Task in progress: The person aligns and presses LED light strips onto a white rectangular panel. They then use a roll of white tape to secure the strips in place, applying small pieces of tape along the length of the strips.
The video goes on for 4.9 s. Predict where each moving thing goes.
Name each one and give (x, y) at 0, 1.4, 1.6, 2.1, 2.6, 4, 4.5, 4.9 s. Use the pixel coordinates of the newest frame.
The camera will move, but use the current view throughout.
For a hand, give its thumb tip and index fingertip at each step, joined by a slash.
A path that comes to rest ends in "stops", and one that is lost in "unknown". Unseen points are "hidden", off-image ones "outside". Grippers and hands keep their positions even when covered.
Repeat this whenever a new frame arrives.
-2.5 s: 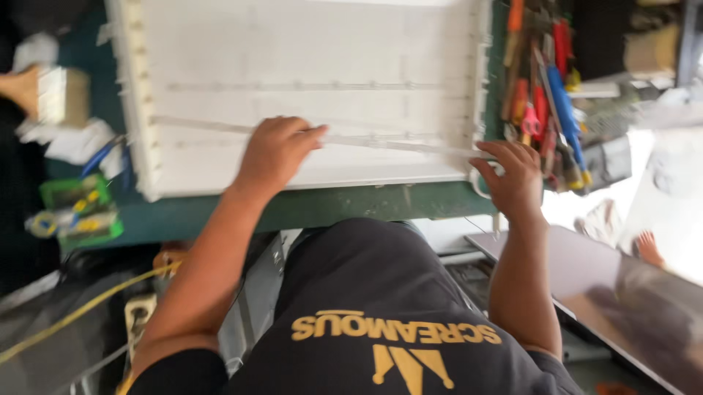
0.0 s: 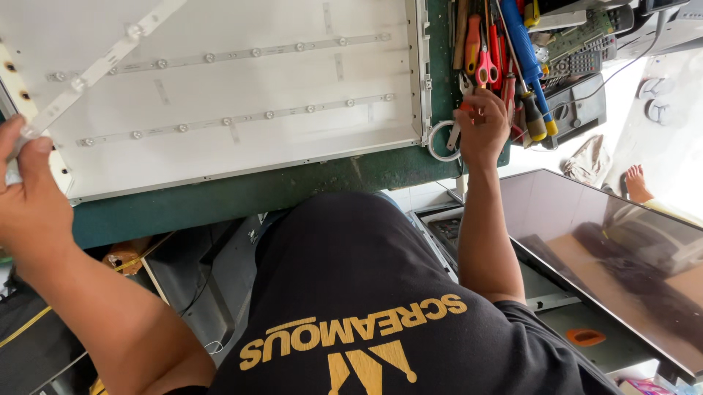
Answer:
white LED light strip: (119, 50) outside outside outside outside stops
left hand: (45, 132)/(29, 119) outside outside outside (175, 4)/outside stops
right hand: (462, 109)/(468, 97) outside outside outside outside outside stops

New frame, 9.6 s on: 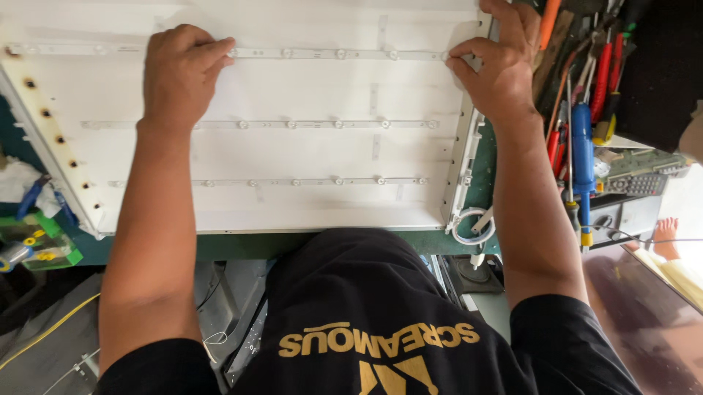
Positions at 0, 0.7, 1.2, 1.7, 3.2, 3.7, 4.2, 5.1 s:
white LED light strip: (275, 53) (273, 55) (272, 51) (268, 56) (249, 47) (251, 51) (241, 48) (245, 46)
left hand: (226, 52)/(233, 45) (242, 57)/(244, 48) (234, 58)/(239, 46) (242, 55)/(243, 51) (240, 47)/(242, 39) (243, 54)/(243, 42) (232, 55)/(231, 41) (47, 68)/(30, 57)
right hand: (445, 52)/(455, 51) (460, 48)/(470, 42) (462, 53)/(473, 40) (470, 52)/(481, 46) (266, 63)/(256, 40) (264, 57)/(261, 46) (251, 52)/(251, 44) (262, 51)/(259, 48)

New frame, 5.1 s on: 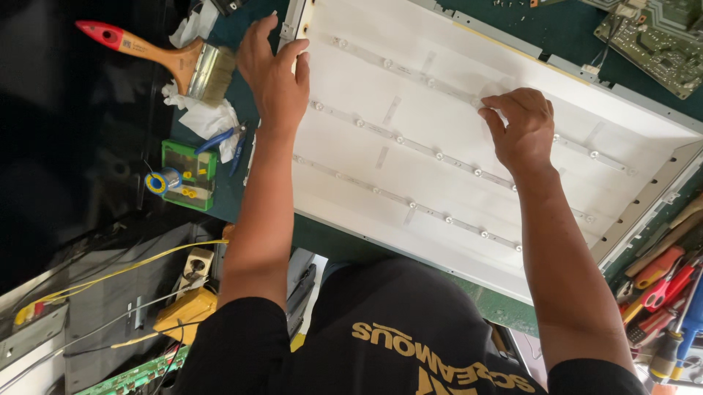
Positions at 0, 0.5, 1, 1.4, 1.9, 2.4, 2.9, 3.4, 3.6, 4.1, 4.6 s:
left hand: (306, 51)/(307, 39) (318, 60)/(318, 44) (323, 62)/(325, 46) (323, 63)/(327, 47) (322, 63)/(328, 48) (321, 64)/(327, 47) (321, 64)/(328, 48) (322, 62)/(326, 45) (321, 62)/(327, 45) (315, 64)/(307, 42) (392, 108)/(375, 56)
right hand: (485, 109)/(486, 106) (483, 110)/(486, 107) (482, 110)/(484, 107) (482, 110)/(484, 108) (481, 111)/(483, 106) (481, 112)/(483, 105) (481, 113)/(484, 105) (480, 113)/(485, 104) (482, 114)/(486, 104) (494, 128)/(504, 115) (464, 156)/(497, 129)

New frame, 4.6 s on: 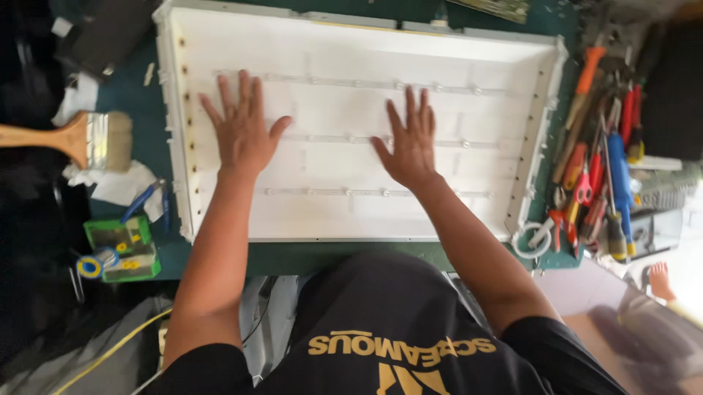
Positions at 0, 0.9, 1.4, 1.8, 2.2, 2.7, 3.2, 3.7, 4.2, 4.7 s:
left hand: (291, 115)/(257, 76) (348, 114)/(348, 78) (337, 106)/(339, 77) (334, 108)/(335, 76) (330, 107)/(330, 77) (323, 106)/(322, 74) (279, 164)/(279, 182) (336, 203)/(340, 196) (373, 199)/(378, 195) (478, 113)/(493, 85)
right hand: (373, 134)/(388, 100) (424, 121)/(417, 82) (465, 124)/(464, 83) (465, 119)/(456, 85) (462, 120)/(455, 83) (470, 120)/(467, 83) (542, 186)/(530, 203) (520, 219)/(527, 217) (508, 224)/(513, 219) (514, 225)/(516, 226)

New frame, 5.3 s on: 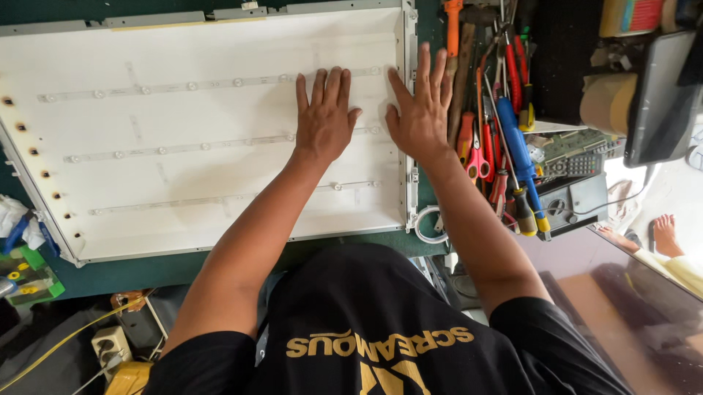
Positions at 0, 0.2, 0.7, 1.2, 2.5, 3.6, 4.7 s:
roll of white tape: (433, 225) (433, 225) (433, 225) (433, 225) (433, 225) (438, 207) (442, 200)
left hand: (358, 107)/(346, 71) (359, 110)/(346, 72) (352, 114)/(337, 72) (308, 111)/(277, 67) (106, 119)/(94, 80) (281, 273)/(286, 273) (423, 233)/(444, 217)
right hand: (393, 104)/(391, 71) (391, 97)/(383, 65) (366, 104)/(362, 67) (350, 98)/(349, 61) (332, 128)/(331, 77) (451, 201)/(462, 202) (514, 244)/(514, 246)

